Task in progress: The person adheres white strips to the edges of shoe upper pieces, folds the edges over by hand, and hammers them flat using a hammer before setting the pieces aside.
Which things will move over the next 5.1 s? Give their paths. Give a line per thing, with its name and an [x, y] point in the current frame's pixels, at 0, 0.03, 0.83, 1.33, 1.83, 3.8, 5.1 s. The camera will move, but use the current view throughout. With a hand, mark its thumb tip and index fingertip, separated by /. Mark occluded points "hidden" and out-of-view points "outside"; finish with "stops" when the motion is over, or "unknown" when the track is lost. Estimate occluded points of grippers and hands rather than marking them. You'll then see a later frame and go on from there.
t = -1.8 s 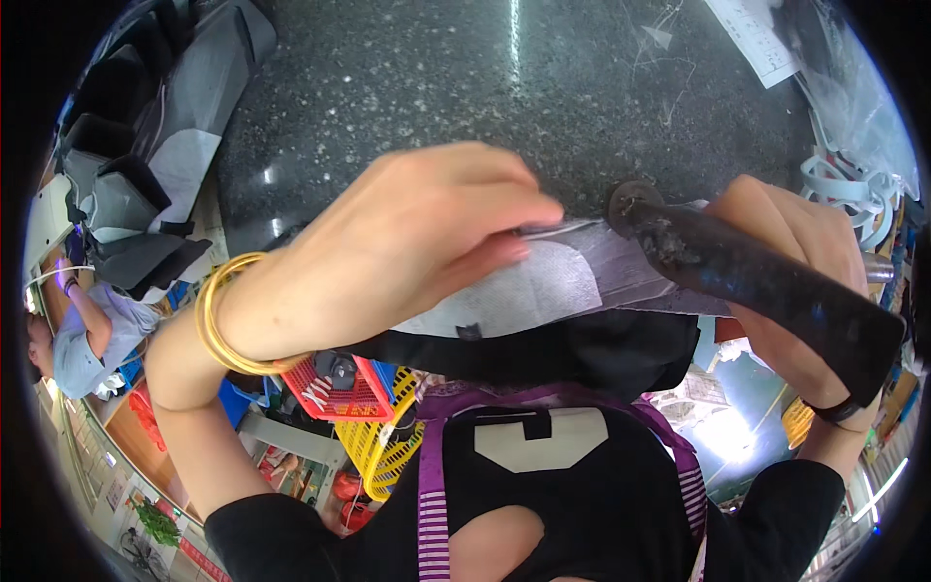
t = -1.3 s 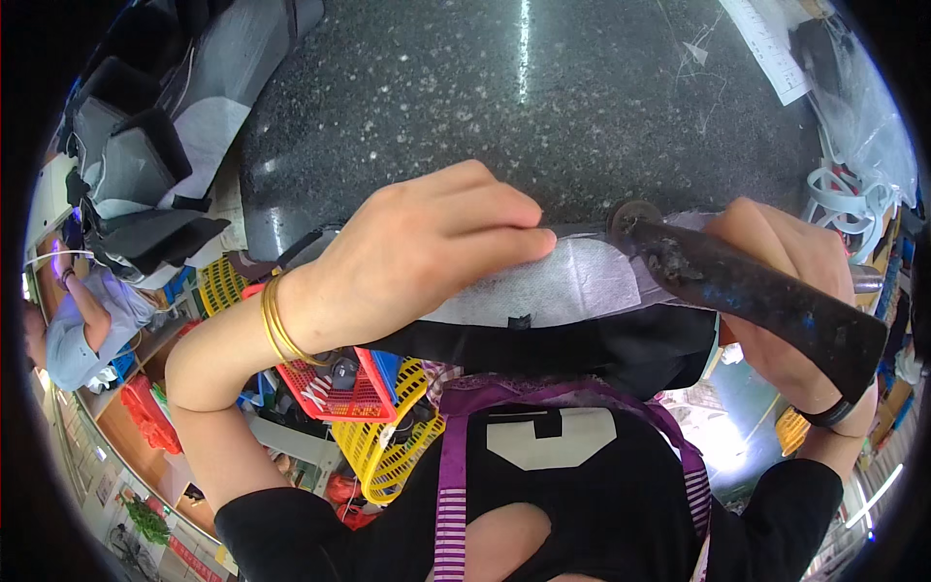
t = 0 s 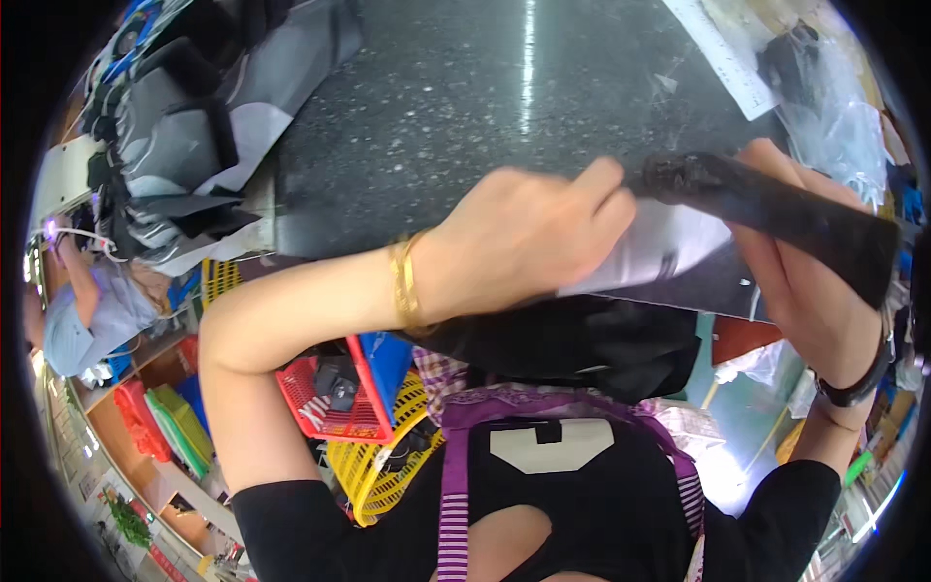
hammer with wooden handle: [771, 211] [773, 205] [714, 264] [710, 234] [689, 139] [610, 34] [610, 34]
black and gray shoe upper: [640, 250] [658, 241] [599, 247] [606, 245] [612, 224] [636, 155] [606, 143]
left hand: [557, 238]/[570, 222] [579, 220]/[593, 202] [508, 208]/[533, 195] [498, 223]/[516, 192] [489, 240]/[513, 205] [645, 362]/[676, 340] [499, 229]/[525, 182]
right hand: [705, 262]/[685, 228] [725, 240]/[707, 207] [673, 252]/[668, 220] [664, 241]/[656, 212] [627, 165]/[610, 129] unknown

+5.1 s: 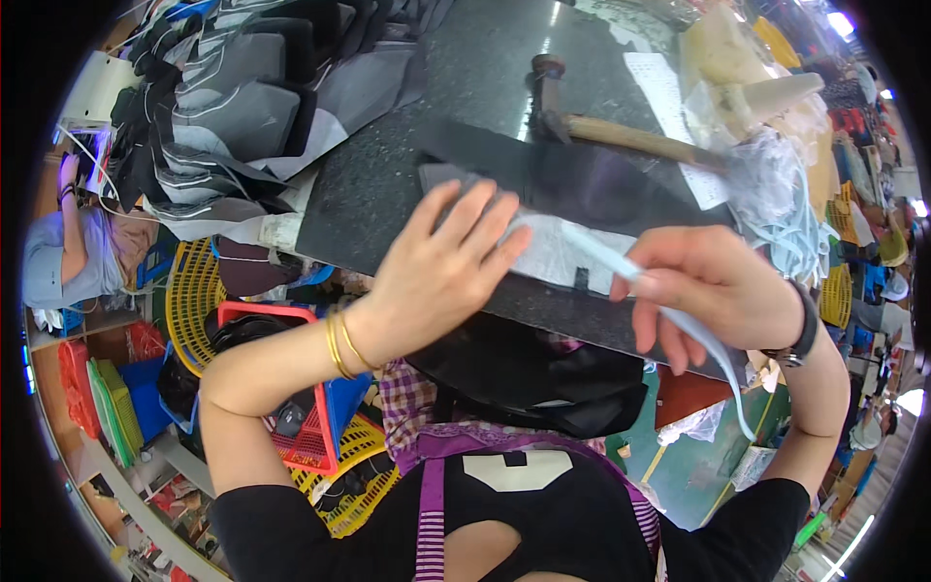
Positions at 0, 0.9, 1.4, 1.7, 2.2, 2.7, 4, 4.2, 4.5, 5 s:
black and gray shoe upper: [582, 218] [557, 263] [555, 256] [554, 272] [547, 275] [538, 273] [552, 263] [539, 256] [550, 253] [521, 265]
white reinforcing strip: [662, 298] [583, 301] [576, 277] [582, 295] [554, 292] [547, 288] [553, 269] [536, 261] [523, 234] [503, 266]
left hand: [489, 273]/[518, 239] [494, 338]/[508, 281] [534, 338]/[548, 278] [534, 333]/[549, 304] [582, 360]/[600, 327] [607, 372]/[631, 337] [613, 377]/[657, 335] [620, 369]/[645, 336] [531, 325]/[555, 307] [511, 354]/[539, 325]
right hand: [639, 285]/[627, 300] [611, 325]/[614, 309] [597, 294]/[618, 299] [632, 328]/[656, 331] [661, 336]/[684, 335] [667, 314]/[677, 316] [669, 279]/[662, 249] [673, 311]/[662, 279] [651, 361]/[658, 349] [633, 375]/[635, 354]

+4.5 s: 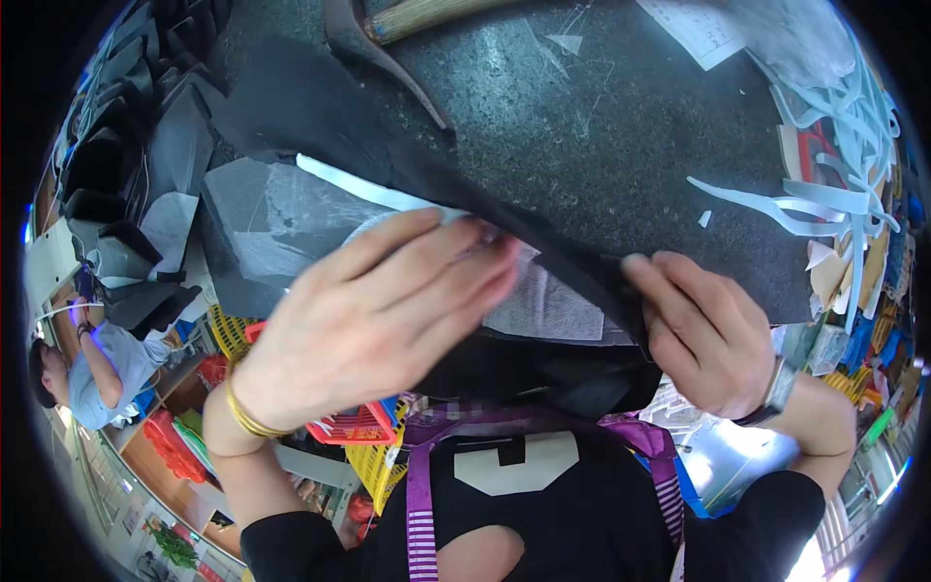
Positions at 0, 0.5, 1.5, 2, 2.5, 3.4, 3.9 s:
black and gray shoe upper: [458, 211] [420, 248] [445, 318] [437, 311] [434, 319] [435, 329] [428, 298]
white reinforcing strip: [407, 202] [400, 254] hidden hidden hidden hidden hidden
left hand: [458, 321]/[480, 292] [438, 365]/[467, 319] [316, 265]/[289, 232] [319, 354]/[327, 320] [326, 302]/[320, 258] [316, 320]/[323, 306] [325, 346]/[340, 316]
right hand: [660, 322]/[666, 309] [623, 362]/[619, 336] [475, 352]/[461, 331] [440, 374]/[432, 359] [383, 327]/[360, 293] [406, 368]/[383, 340] [535, 345]/[485, 272]

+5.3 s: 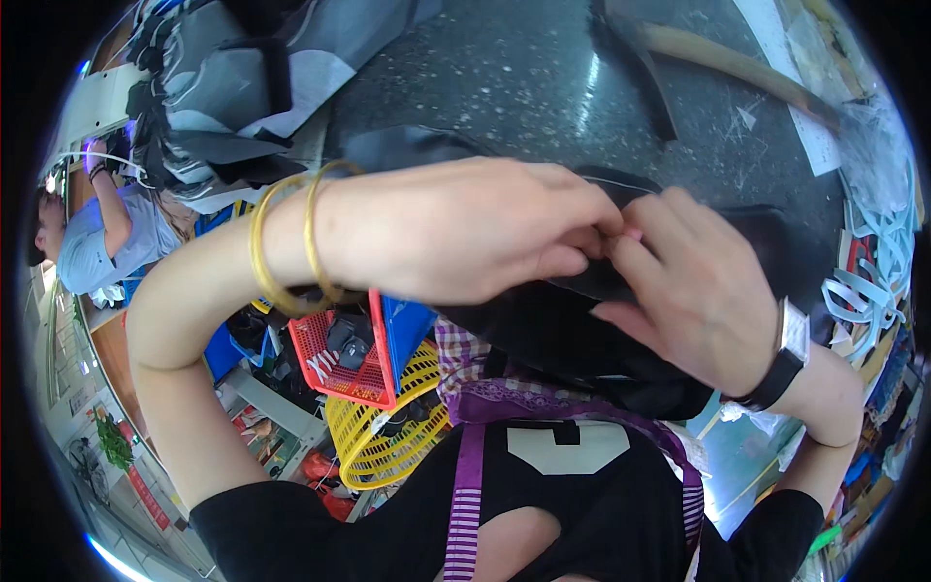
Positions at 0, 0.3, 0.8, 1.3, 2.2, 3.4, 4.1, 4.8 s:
hammer with wooden handle: [687, 47] [687, 47] [687, 47] [687, 47] [687, 47] [687, 47] [687, 47] [804, 360]
black and gray shoe upper: [611, 240] [638, 231] [613, 228] [587, 217] [556, 363] [325, 309] hidden hidden
stack of black shoe uppers: [582, 352] [582, 352] [582, 352] [582, 352] [561, 392] [316, 318] [332, 324] [332, 324]
black and gray shoe upper: hidden hidden hidden hidden hidden hidden [95, 324] [581, 281]
left hand: [562, 250]/[607, 227] [543, 203]/[605, 163] [515, 312]/[563, 266] [597, 257]/[648, 204] [534, 362]/[633, 319] [352, 325]/[356, 313] [107, 363]/[93, 348] [667, 241]/[680, 217]
right hand: [635, 301]/[618, 262] [643, 312]/[651, 305] [669, 312]/[650, 262] [710, 320]/[725, 269] [611, 450]/[606, 395] [596, 384]/[573, 355] [298, 104]/[261, 95] [787, 360]/[791, 304]

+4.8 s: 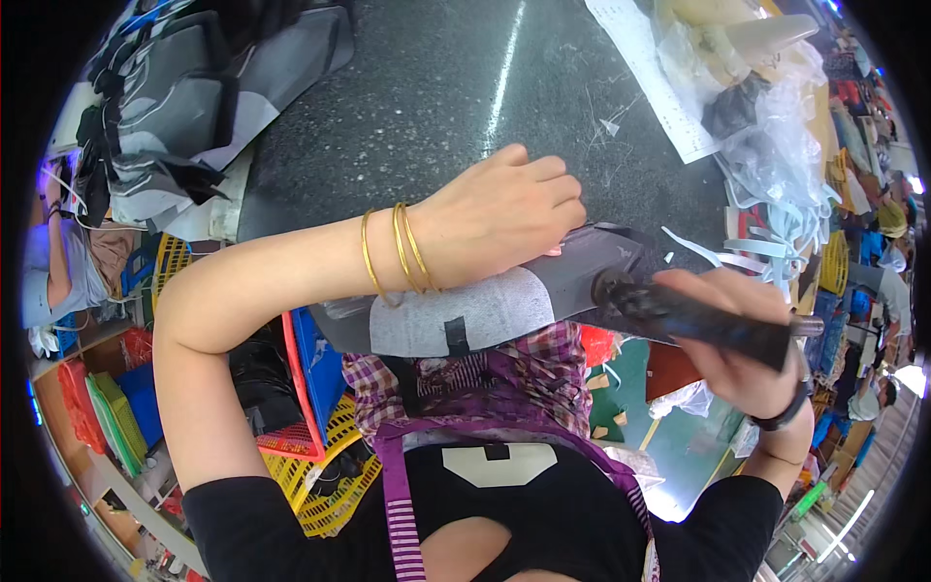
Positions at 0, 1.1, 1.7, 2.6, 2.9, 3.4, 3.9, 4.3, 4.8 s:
hammer with wooden handle: [701, 320] [695, 295] [687, 264] [701, 287] [684, 292] [631, 300] [616, 246] [589, 298] [637, 211]
black and gray shoe upper: [473, 298] [593, 299] [538, 320] [583, 285] [556, 294] [504, 304] [507, 294] [497, 289] [511, 277]
left hand: [548, 251]/[558, 227] [514, 298]/[550, 271] [477, 323]/[508, 295] [524, 279]/[522, 270] [484, 283]/[509, 265] [435, 288]/[463, 270] [407, 267]/[421, 249] [400, 245]/[420, 223] [389, 264]/[408, 237]
right hand: [683, 324]/[669, 270] [665, 280]/[662, 249] [645, 272]/[639, 245] [645, 285]/[645, 258] [641, 273]/[630, 245] [577, 293]/[578, 266] [542, 274]/[537, 252] [532, 285]/[522, 257] [574, 233]/[573, 206]

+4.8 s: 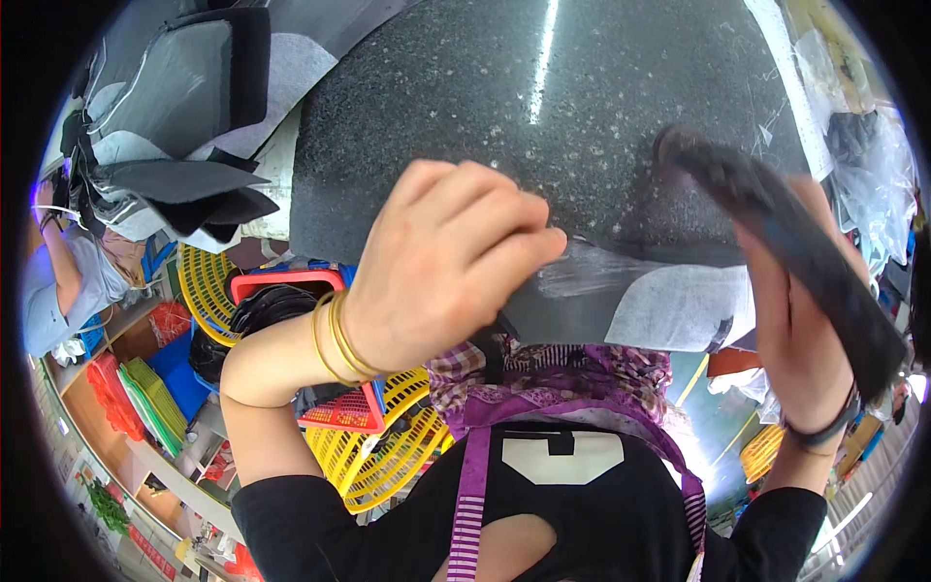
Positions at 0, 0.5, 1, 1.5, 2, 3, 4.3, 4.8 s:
hammer with wooden handle: [786, 240] [725, 203] [697, 55] [714, 56] stops
black and gray shoe upper: [669, 298] [659, 289] [685, 270] [682, 170] [725, 240] [677, 244] [668, 251] [660, 252]
white reinforcing strip: hidden hidden hidden hidden hidden [751, 250] [669, 300] [694, 281]
left hand: [519, 265]/[556, 240] [492, 280]/[508, 254] [656, 315]/[689, 296] [612, 301]/[709, 278] [885, 251]/[904, 212] [572, 261]/[621, 224] [575, 303]/[606, 265] [579, 340]/[623, 260]
right hand: [741, 262]/[743, 231] [681, 214]/[687, 188] [715, 96]/[707, 64] [858, 291]/[874, 274] [873, 213]/[873, 194] [754, 262]/[702, 207] [709, 339]/[719, 317] [715, 299]/[730, 313]

